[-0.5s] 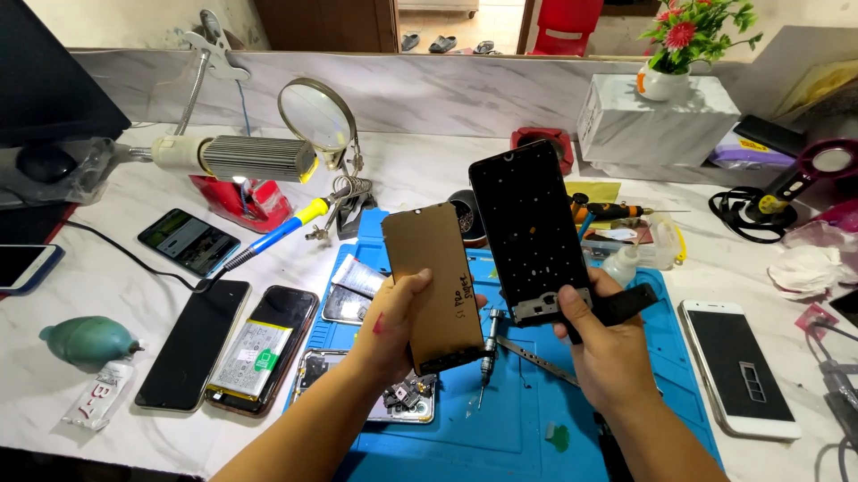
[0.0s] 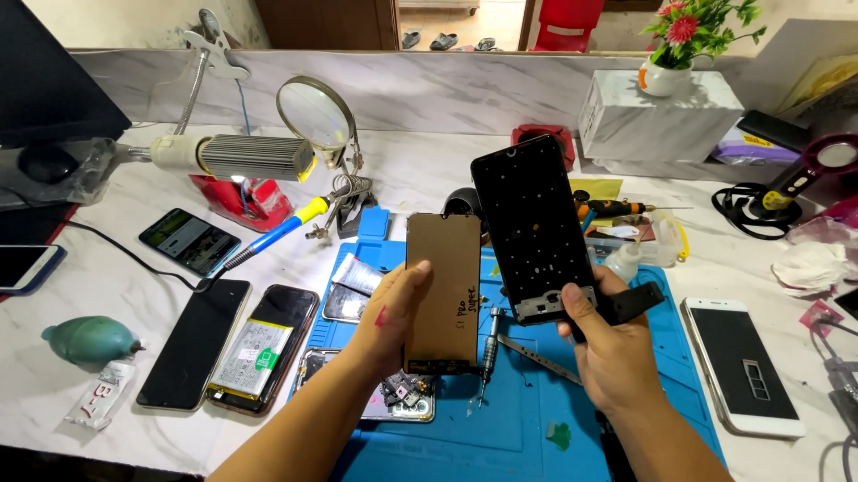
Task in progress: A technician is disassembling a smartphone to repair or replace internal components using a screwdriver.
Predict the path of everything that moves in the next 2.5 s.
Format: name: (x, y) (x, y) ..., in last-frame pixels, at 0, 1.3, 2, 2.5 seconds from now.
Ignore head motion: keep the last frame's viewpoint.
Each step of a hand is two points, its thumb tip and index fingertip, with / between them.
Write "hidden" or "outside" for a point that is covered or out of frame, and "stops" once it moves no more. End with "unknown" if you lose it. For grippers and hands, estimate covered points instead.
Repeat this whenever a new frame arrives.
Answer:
copper-backed phone display panel: (442, 292) (458, 316) stops
black phone frame with flex cable: (534, 230) (560, 221) stops
left hand: (426, 266)/(409, 292) (449, 282)/(470, 291) (441, 272)/(472, 290) (440, 271)/(473, 285)
right hand: (566, 287)/(562, 282) (586, 278)/(589, 269) stops

